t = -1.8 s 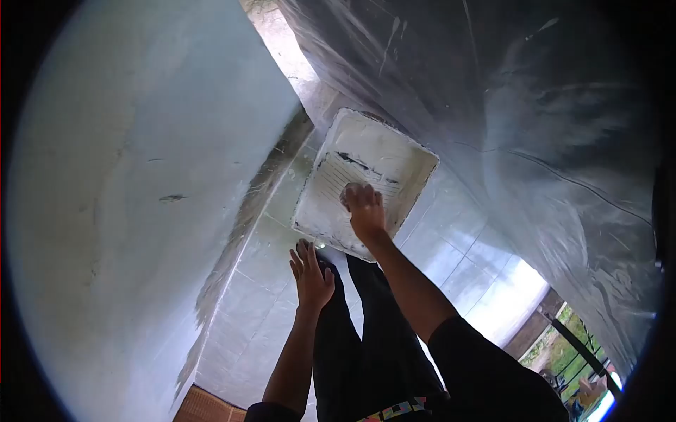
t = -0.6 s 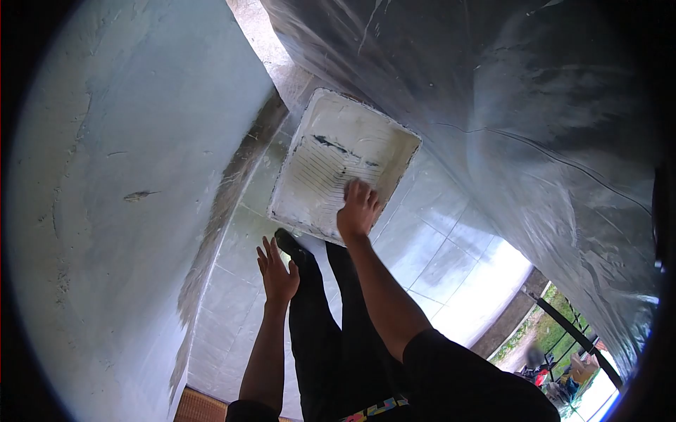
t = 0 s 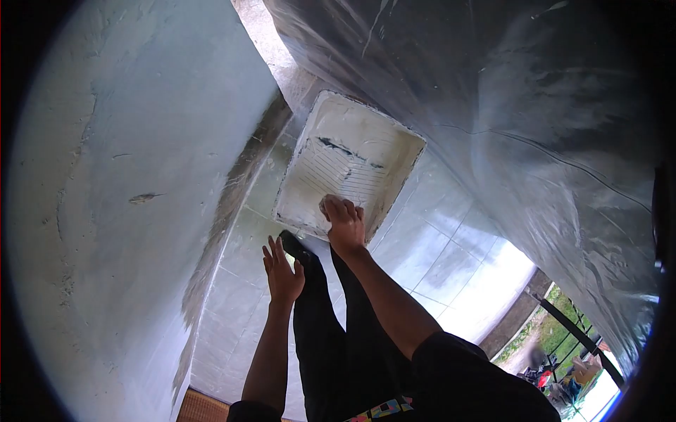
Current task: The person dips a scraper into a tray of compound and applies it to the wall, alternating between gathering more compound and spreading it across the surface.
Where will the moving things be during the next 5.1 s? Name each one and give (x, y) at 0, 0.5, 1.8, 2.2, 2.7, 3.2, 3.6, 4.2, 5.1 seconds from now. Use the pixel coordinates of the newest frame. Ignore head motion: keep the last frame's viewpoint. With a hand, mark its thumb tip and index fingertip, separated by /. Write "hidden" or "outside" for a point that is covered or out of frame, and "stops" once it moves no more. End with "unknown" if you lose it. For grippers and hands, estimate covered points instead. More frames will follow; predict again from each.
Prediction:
red plastic scraper: (331, 206) (326, 198) (319, 160) (328, 165) (333, 169) (336, 175) (350, 208) (171, 336) hidden
left hand: (296, 264)/(277, 238) (295, 265)/(277, 239) (294, 270)/(277, 246) (298, 274)/(281, 251) (301, 272)/(284, 248) (297, 277)/(277, 253) (287, 290)/(260, 266) (198, 358)/(140, 339) unknown
right hand: (329, 217)/(325, 204) (328, 209)/(316, 196) (320, 171)/(309, 159) (322, 184)/(316, 171) (329, 187)/(323, 174) (335, 190)/(328, 174) (350, 212)/(345, 199) (182, 357)/(143, 288) unknown

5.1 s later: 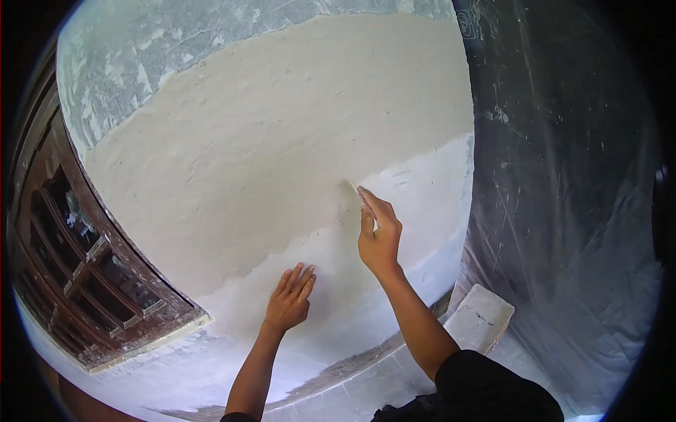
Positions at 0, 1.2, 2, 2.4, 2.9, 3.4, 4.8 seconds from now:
red plastic scraper: (359, 197) (339, 219) (353, 212) (341, 223) (343, 218) (344, 214) (319, 249)
right hand: (365, 210)/(361, 190) (336, 243)/(334, 215) (350, 234)/(350, 208) (337, 247)/(334, 225) (339, 242)/(337, 218) (341, 237)/(339, 215) (319, 267)/(312, 248)

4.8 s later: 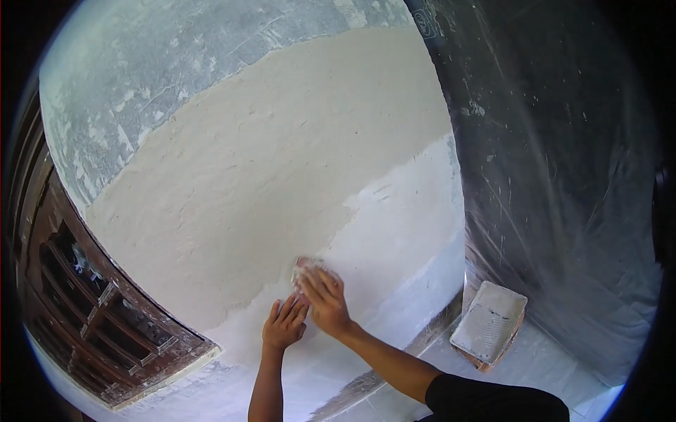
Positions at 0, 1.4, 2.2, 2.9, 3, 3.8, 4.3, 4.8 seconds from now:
red plastic scraper: (311, 274) (328, 274) (327, 256) (333, 261) (346, 280) (336, 252) (326, 260) (300, 277)
left hand: (298, 320)/(304, 305) (297, 319)/(304, 304) (298, 319)/(304, 303) (298, 320)/(304, 304) (298, 320)/(305, 304) (298, 320)/(305, 303) (289, 332)/(296, 315) (286, 335)/(291, 319)
right hand: (313, 291)/(303, 274) (331, 292)/(316, 280) (332, 276)/(316, 262) (339, 274)/(321, 268) (349, 295)/(333, 291) (340, 270)/(324, 254) (327, 282)/(315, 262) (305, 297)/(293, 280)

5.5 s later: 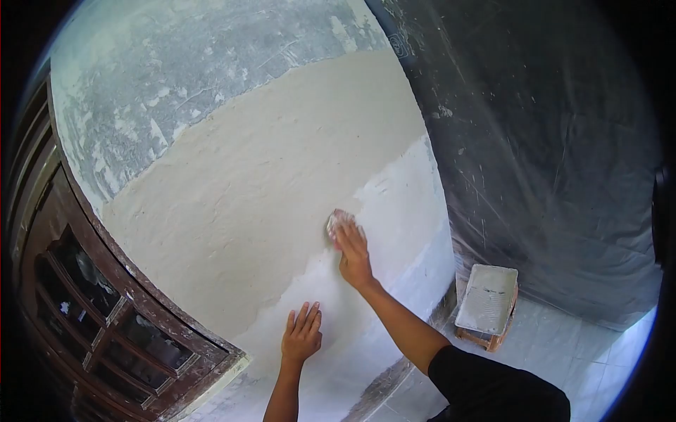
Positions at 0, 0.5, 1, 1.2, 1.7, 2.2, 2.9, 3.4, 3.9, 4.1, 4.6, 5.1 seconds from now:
red plastic scraper: (340, 227) (397, 291) (488, 276) (501, 283) (501, 310) (482, 326) (479, 334) (485, 319) (482, 324) (484, 324) (485, 321) (490, 324)
left hand: (314, 330)/(317, 314) (352, 329)/(356, 312) (460, 298)/(458, 282) (474, 304)/(471, 290) (478, 330)/(477, 316) (473, 329)/(472, 319) stops
right hand: (347, 248)/(337, 227) (403, 299)/(398, 288) (490, 276)/(487, 270) (504, 282)/(501, 277) (503, 311)/(499, 308) (486, 332)/(482, 324) (480, 342)/(477, 332) (491, 322)/(486, 315) (490, 325)/(483, 322) (490, 324)/(484, 321) (489, 319)/(485, 319) (494, 321)/(490, 322)

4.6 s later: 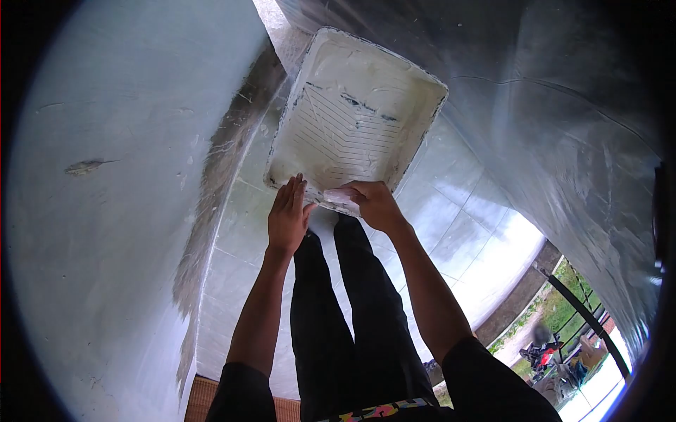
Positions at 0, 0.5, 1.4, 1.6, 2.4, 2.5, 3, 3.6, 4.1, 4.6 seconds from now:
red plastic scraper: (340, 196) (353, 207) (349, 212) (361, 215) hidden hidden hidden hidden hidden hidden
left hand: (313, 205)/(304, 181) (315, 205)/(304, 181) (300, 212)/(298, 190) (291, 231)/(287, 203) unknown
right hand: (351, 195)/(341, 187) (363, 203)/(353, 197) (357, 206)/(345, 200) (372, 216)/(356, 202) unknown

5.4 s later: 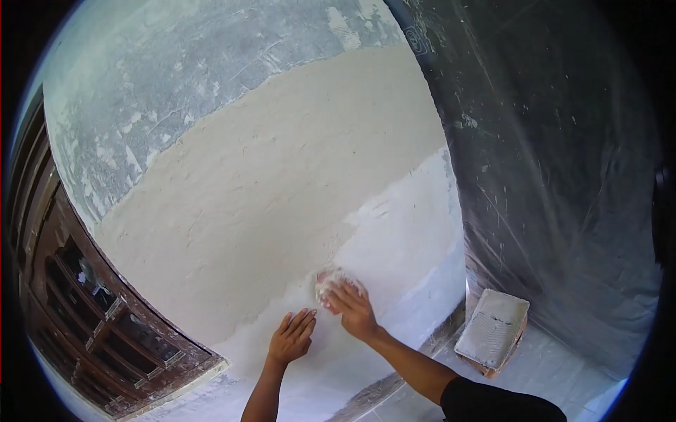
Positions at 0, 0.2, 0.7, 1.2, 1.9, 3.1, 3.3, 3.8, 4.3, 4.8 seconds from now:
red plastic scraper: (336, 287) (337, 254) (332, 268) (330, 285) (346, 281) (323, 254) (303, 319) (293, 306) (298, 288) (304, 274)
left hand: (305, 335)/(311, 321) (306, 334)/(310, 322) (306, 334)/(311, 322) (304, 334)/(311, 321) (295, 341)/(300, 328) (296, 341)/(301, 329) (292, 352)/(298, 338) unknown
right hand: (341, 305)/(325, 294) (343, 272)/(331, 256) (338, 285)/(325, 271) (335, 303)/(322, 289) (354, 300)/(341, 285) (332, 277)/(318, 257) (313, 330)/(298, 319) (301, 323)/(286, 309) (307, 308)/(291, 292) (309, 293)/(298, 276)

